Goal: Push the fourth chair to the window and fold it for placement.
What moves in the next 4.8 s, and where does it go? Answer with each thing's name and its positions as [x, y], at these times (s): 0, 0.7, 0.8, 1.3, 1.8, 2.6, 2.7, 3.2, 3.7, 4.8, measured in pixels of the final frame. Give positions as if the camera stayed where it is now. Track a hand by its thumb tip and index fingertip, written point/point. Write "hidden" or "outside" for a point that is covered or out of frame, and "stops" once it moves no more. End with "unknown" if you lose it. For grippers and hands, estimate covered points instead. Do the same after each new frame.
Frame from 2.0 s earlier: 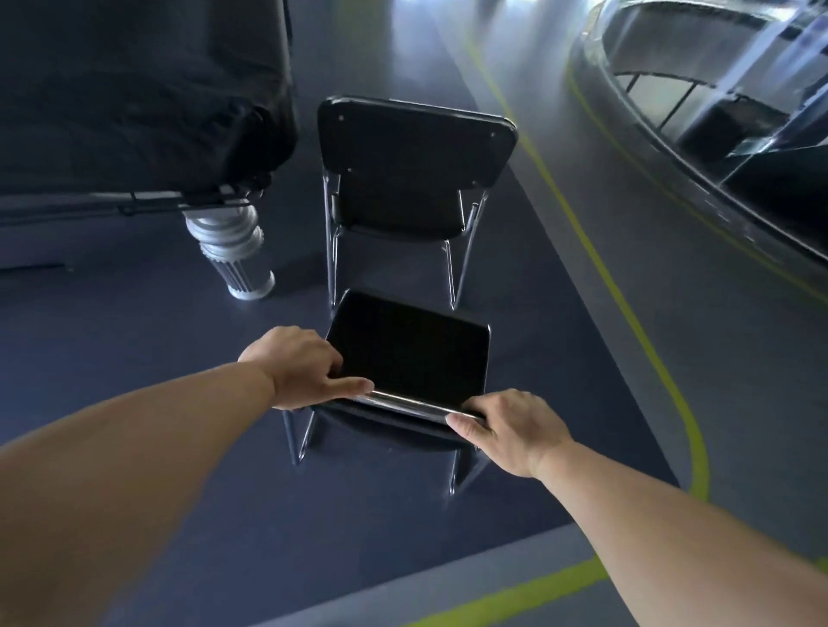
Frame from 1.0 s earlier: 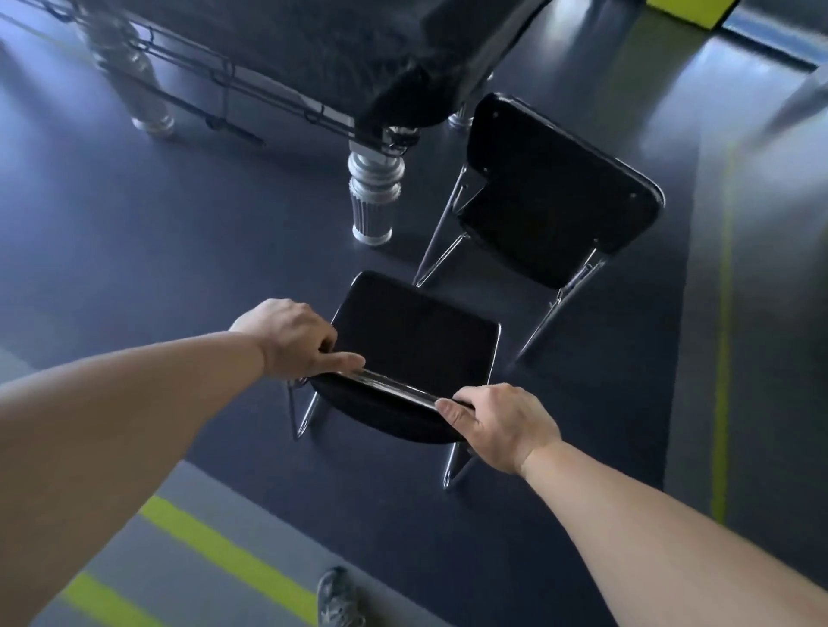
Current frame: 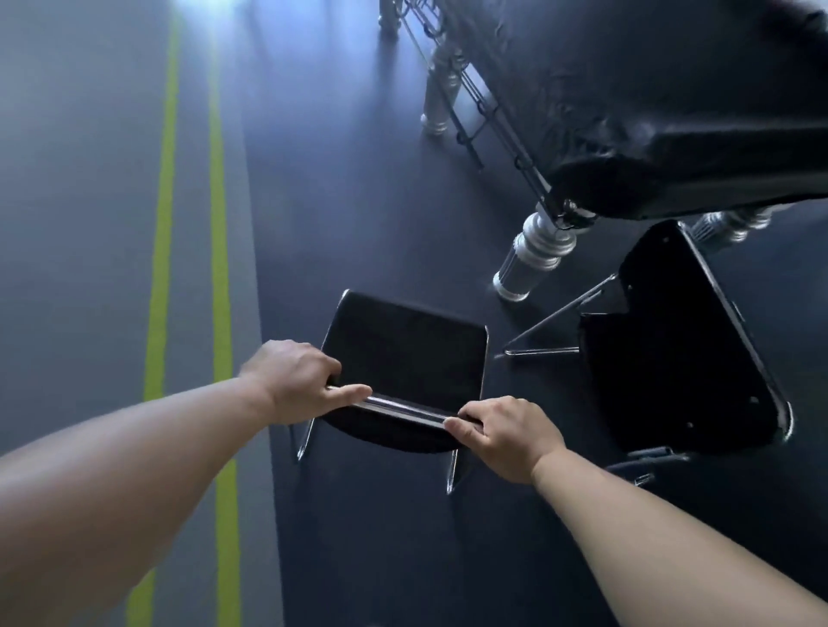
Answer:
black chair with chrome frame: [401, 378] [412, 321] [414, 305] [386, 226] [334, 150] [321, 54] [322, 44] [303, 9] outside outside
left hand: [368, 392]/[319, 386] [423, 339]/[377, 345] [426, 319]/[379, 329] [374, 217]/[333, 238] [326, 129]/[292, 152] [313, 45]/[282, 59] [309, 38]/[280, 55] outside/[258, 10] outside outside
right hand: [448, 419]/[467, 425] [490, 325]/[501, 324] [489, 308]/[497, 308] [439, 225]/[457, 232] [388, 149]/[409, 163] [359, 49]/[381, 62] [354, 45]/[376, 58] [326, 2]/[350, 16] outside outside

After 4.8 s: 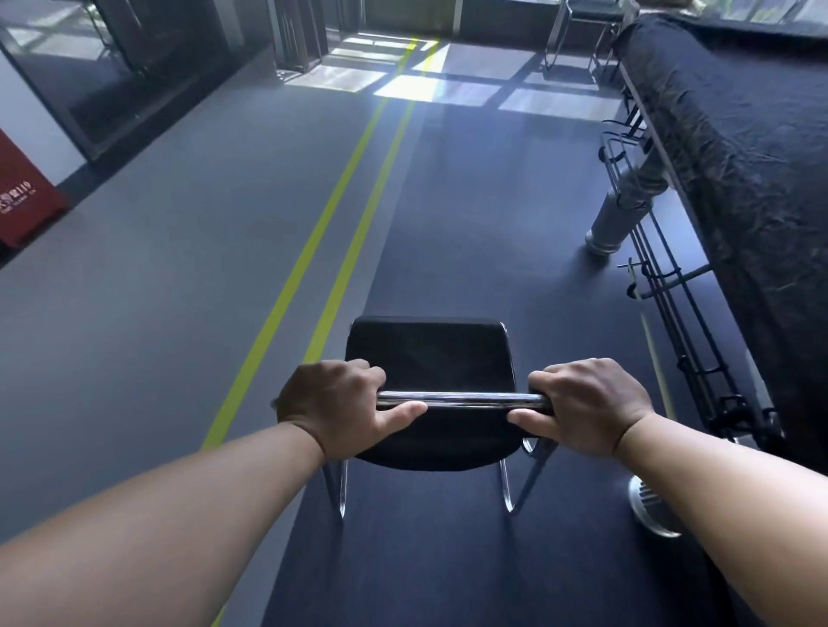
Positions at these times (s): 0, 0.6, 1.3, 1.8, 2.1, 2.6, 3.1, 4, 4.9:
black chair with chrome frame: [433, 393] [433, 263] [421, 171] [453, 113] [462, 97] [451, 77] [446, 55] [488, 24] outside
left hand: [421, 401]/[363, 396] [415, 253]/[375, 257] [410, 154]/[379, 163] [437, 102]/[407, 115] [455, 87]/[426, 102] [447, 71]/[423, 79] [422, 39]/[410, 51] [493, 14]/[472, 22] outside
right hand: [514, 419]/[540, 393] [483, 272]/[518, 275] [463, 170]/[492, 180] [483, 113]/[505, 123] [498, 93]/[516, 103] [486, 83]/[506, 90] [453, 49]/[473, 63] [521, 26]/[535, 30] outside

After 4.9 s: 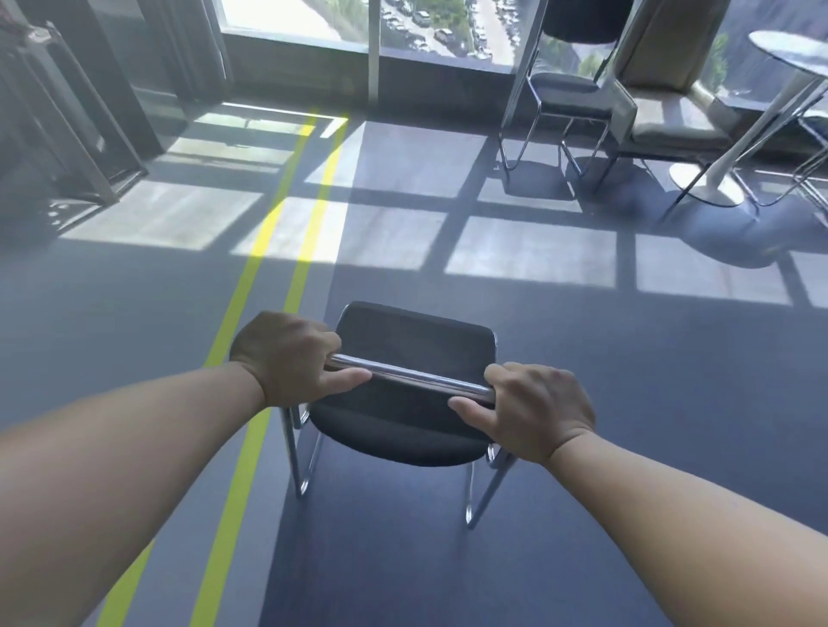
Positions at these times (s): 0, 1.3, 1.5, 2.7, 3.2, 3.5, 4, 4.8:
black chair with chrome frame: [408, 385] [477, 181] [470, 165] [433, 90] [472, 67] [482, 55] [476, 27] [496, 3]
left hand: [363, 371]/[313, 360] [500, 169]/[463, 184] [482, 156]/[447, 161] [422, 68]/[401, 79] [482, 52]/[455, 62] [493, 38]/[467, 49] [461, 2]/[446, 17] outside/[475, 8]
right hand: [454, 399]/[510, 401] [540, 173]/[557, 170] [525, 159]/[542, 160] [459, 79]/[481, 89] [509, 58]/[518, 64] [516, 44]/[523, 48] [487, 14]/[503, 26] [515, 4]/[525, 13]

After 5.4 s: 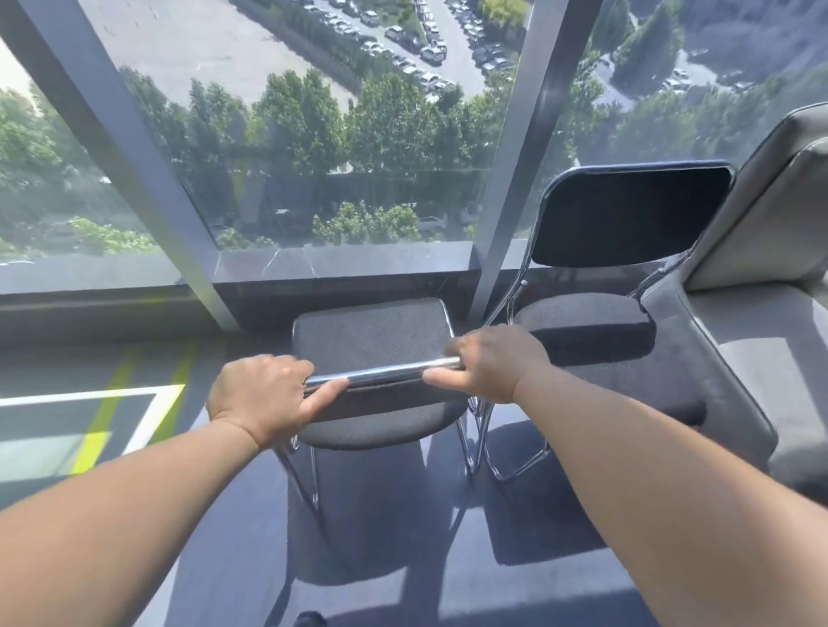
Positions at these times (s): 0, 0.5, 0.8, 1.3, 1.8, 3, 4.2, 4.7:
black chair with chrome frame: [378, 381] [338, 335] [320, 340] [309, 335] [284, 326] [325, 330] [350, 298] [391, 285]
left hand: [339, 385]/[296, 394] [276, 333]/[238, 344] [271, 334]/[207, 324] [244, 293]/[205, 260] [246, 256]/[219, 211] [247, 307]/[232, 256] [285, 227]/[268, 187] [354, 208]/[343, 172]
right hand: [427, 379]/[467, 366] [351, 359]/[401, 369] [346, 367]/[402, 378] [291, 362]/[335, 390] [220, 350]/[262, 384] [282, 252]/[274, 216] [339, 194]/[356, 176] [410, 189]/[429, 179]

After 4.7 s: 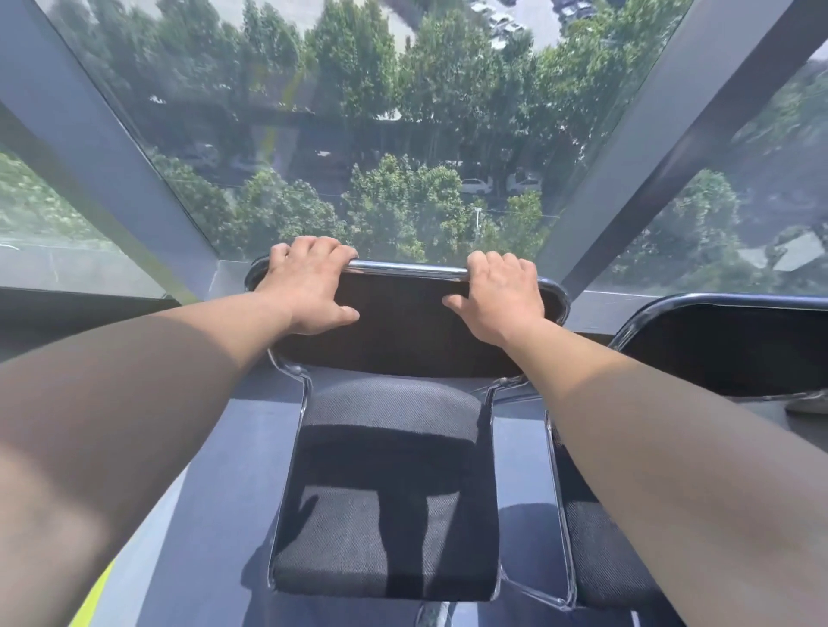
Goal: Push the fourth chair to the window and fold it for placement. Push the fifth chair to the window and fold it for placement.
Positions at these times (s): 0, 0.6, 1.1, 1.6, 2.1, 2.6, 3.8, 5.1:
black chair with chrome frame: [395, 433] [415, 431] [415, 424] [419, 449] outside hidden hidden hidden
left hand: [361, 308]/[354, 250] [379, 310]/[369, 251] [375, 305]/[370, 248] [377, 332]/[383, 256] outside unknown
right hand: [443, 291]/[473, 277] [461, 292]/[492, 279] [460, 287]/[488, 272] [474, 325]/[491, 271] outside unknown

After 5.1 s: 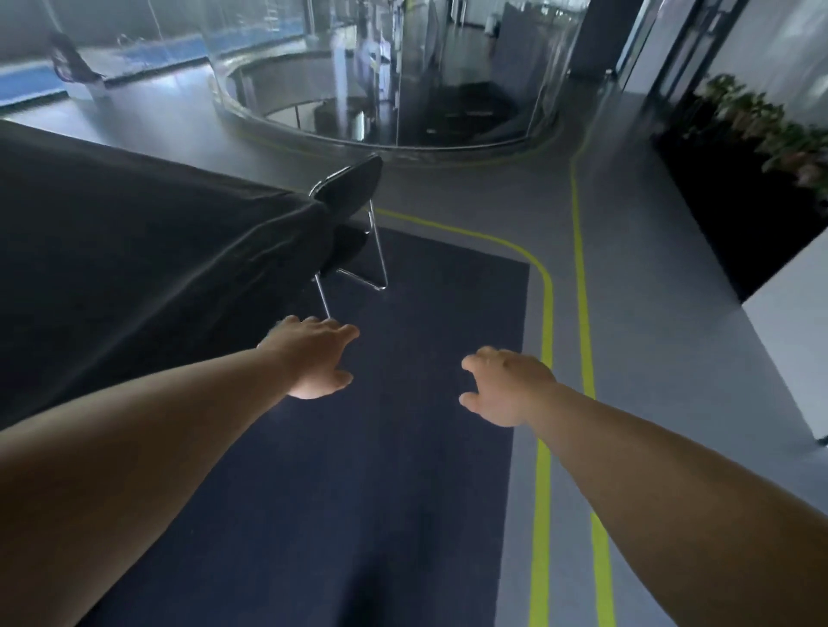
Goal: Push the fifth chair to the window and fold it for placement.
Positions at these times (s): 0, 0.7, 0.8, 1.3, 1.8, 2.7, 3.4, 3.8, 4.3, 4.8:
black chair with chrome frame: [344, 226] [344, 226] [344, 226] [323, 228] [327, 229] [367, 237] [394, 236] [409, 229] [416, 223] [419, 228]
left hand: [352, 373]/[358, 330] [369, 182]/[361, 168] [363, 176]/[351, 163] [346, 186]/[337, 189] [343, 188]/[337, 192] [417, 189]/[407, 193] [446, 175]/[435, 188] [450, 163]/[444, 177] [436, 150]/[441, 167] [441, 154]/[450, 175]
right hand: [460, 390]/[467, 365] [423, 164]/[424, 162] [413, 161]/[412, 160] [367, 172]/[359, 171] [371, 168]/[356, 178] [400, 163]/[399, 177] [406, 157]/[409, 173] [402, 150]/[412, 164] [397, 154]/[405, 162] [418, 153]/[407, 173]

